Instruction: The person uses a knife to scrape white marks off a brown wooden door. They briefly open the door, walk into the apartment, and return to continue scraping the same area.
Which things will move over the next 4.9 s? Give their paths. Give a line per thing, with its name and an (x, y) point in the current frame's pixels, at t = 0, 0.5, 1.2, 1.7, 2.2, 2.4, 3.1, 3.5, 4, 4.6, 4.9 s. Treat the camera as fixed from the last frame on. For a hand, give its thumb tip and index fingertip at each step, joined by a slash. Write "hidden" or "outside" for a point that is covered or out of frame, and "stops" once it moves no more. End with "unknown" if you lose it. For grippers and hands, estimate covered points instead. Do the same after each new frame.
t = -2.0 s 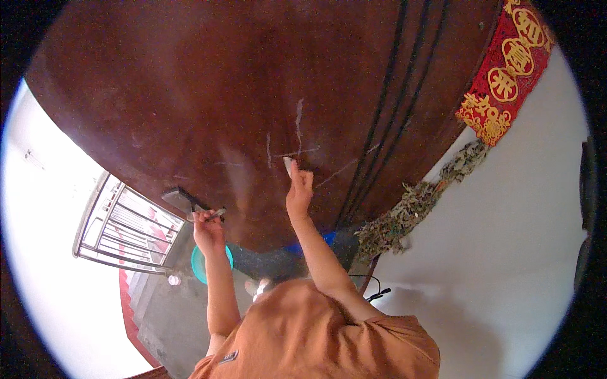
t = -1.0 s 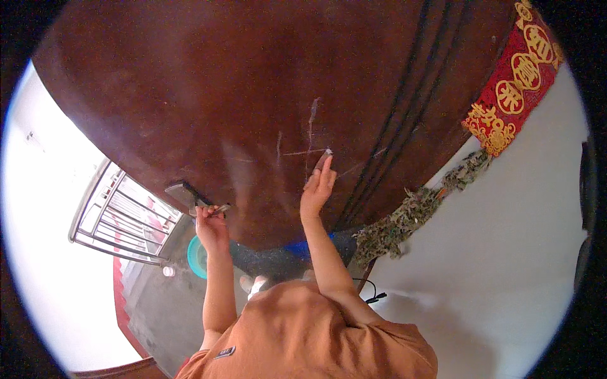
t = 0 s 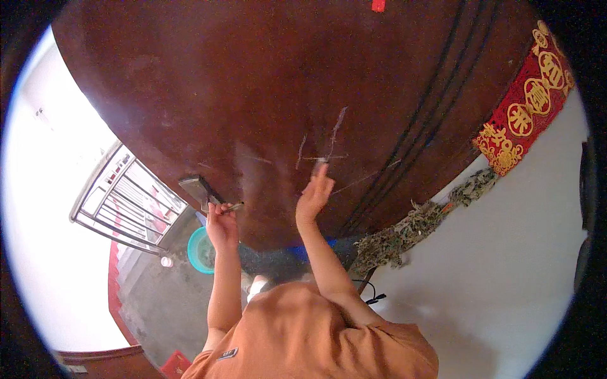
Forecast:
small knife: (319, 168) (324, 168) (302, 171) (298, 169) (333, 136) (332, 137) (320, 146) (329, 136) (326, 138) (327, 138) (321, 154)
right hand: (311, 180)/(320, 164) (319, 179)/(332, 164) (307, 182)/(311, 165) (309, 182)/(301, 166) (345, 151)/(333, 136) (350, 148)/(332, 136) (343, 149)/(322, 143) (348, 145)/(328, 135) (349, 148)/(328, 137) (349, 146)/(328, 137) (342, 159)/(323, 149)

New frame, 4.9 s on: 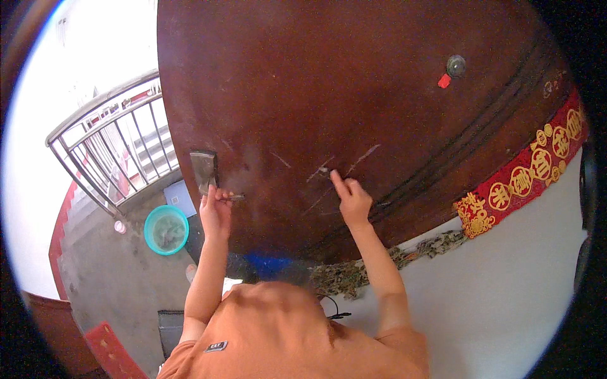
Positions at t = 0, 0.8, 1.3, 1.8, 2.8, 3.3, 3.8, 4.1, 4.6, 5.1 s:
small knife: (330, 173) (327, 174) (336, 164) (328, 173) (333, 169) (321, 180) (317, 183) (322, 180) (315, 183) (315, 184)
right hand: (345, 183)/(335, 170) (343, 184)/(331, 170) (349, 180)/(338, 165) (345, 184)/(334, 169) (344, 182)/(333, 169) (333, 191)/(321, 181) stops

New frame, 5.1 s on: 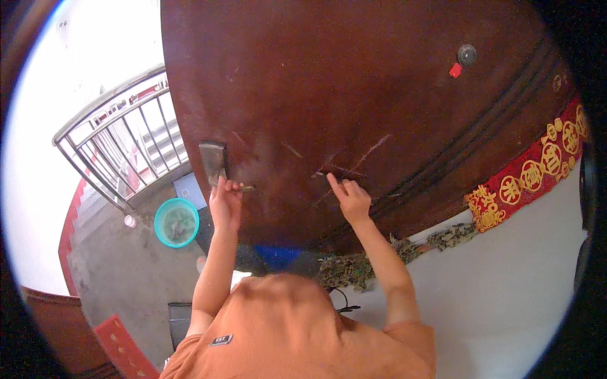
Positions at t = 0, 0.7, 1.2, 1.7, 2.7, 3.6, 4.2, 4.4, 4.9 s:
small knife: (327, 174) (331, 171) (329, 171) (333, 169) (356, 155) (338, 160) (335, 168) (319, 180) (373, 159)
right hand: (343, 184)/(331, 172) (348, 183)/(335, 171) (343, 185)/(330, 173) (344, 185)/(333, 171) (366, 172)/(357, 157) (354, 172)/(343, 159) (345, 182)/(334, 169) (338, 188)/(326, 178) (375, 176)/(372, 161)

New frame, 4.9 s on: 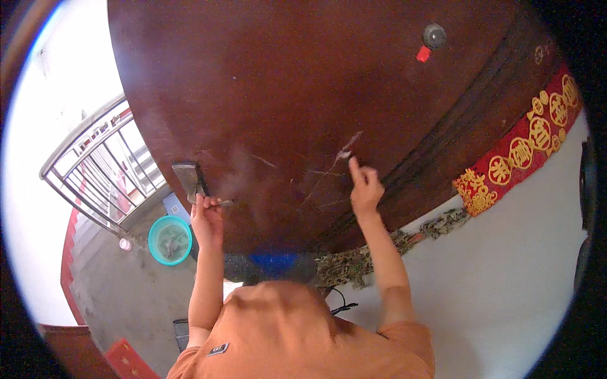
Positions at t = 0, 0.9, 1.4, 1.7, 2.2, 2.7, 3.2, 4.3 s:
small knife: (350, 158) (358, 143) (368, 136) (366, 138) (357, 147) (349, 149) (352, 155) (354, 148)
right hand: (355, 175)/(349, 160) (374, 154)/(364, 139) (377, 152)/(368, 137) (376, 152)/(367, 138) (371, 160)/(361, 145) (369, 159)/(359, 143) (364, 164)/(353, 152) (369, 159)/(358, 144)

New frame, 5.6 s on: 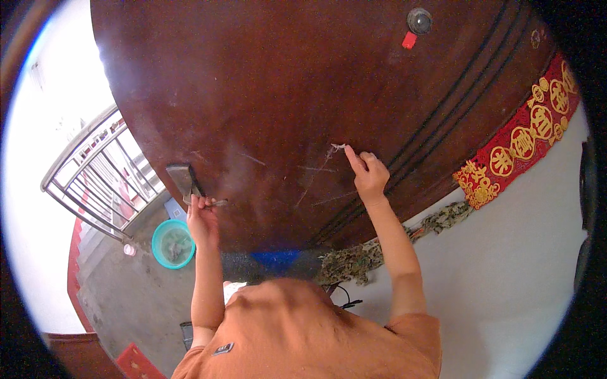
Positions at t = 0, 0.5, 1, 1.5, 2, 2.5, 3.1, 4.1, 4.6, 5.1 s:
small knife: (345, 150) (343, 143) (328, 166) (338, 156) (328, 166) (326, 172) (316, 179) (326, 177) (335, 179) (335, 178)
right hand: (360, 158)/(347, 147) (354, 157)/(344, 145) (346, 172)/(334, 161) (349, 166)/(339, 155) (346, 170)/(335, 159) (341, 179)/(329, 169) (330, 183)/(327, 173) (315, 185)/(331, 175) (322, 185)/(340, 177) (324, 184)/(341, 177)

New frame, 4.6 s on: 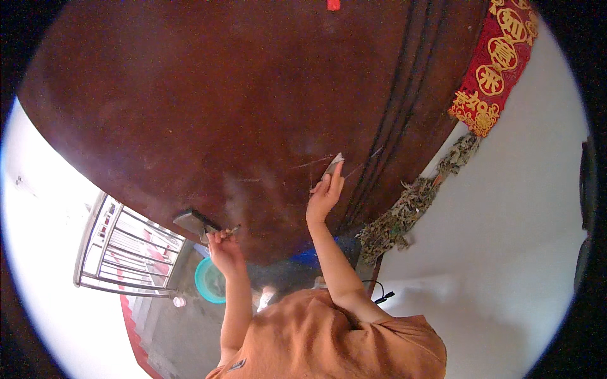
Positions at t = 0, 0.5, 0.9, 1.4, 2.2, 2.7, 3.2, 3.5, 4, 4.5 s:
small knife: (334, 165) (333, 163) (327, 165) (321, 165) (335, 159) (298, 173) (312, 168) (313, 170) (316, 166) (295, 174)
right hand: (325, 175)/(338, 161) (325, 174)/(339, 160) (325, 174)/(338, 160) (321, 174)/(332, 159) (331, 169)/(345, 155) (304, 184)/(309, 165) (309, 181)/(319, 164) (309, 180)/(320, 164) (309, 181)/(319, 163) (296, 187)/(306, 168)

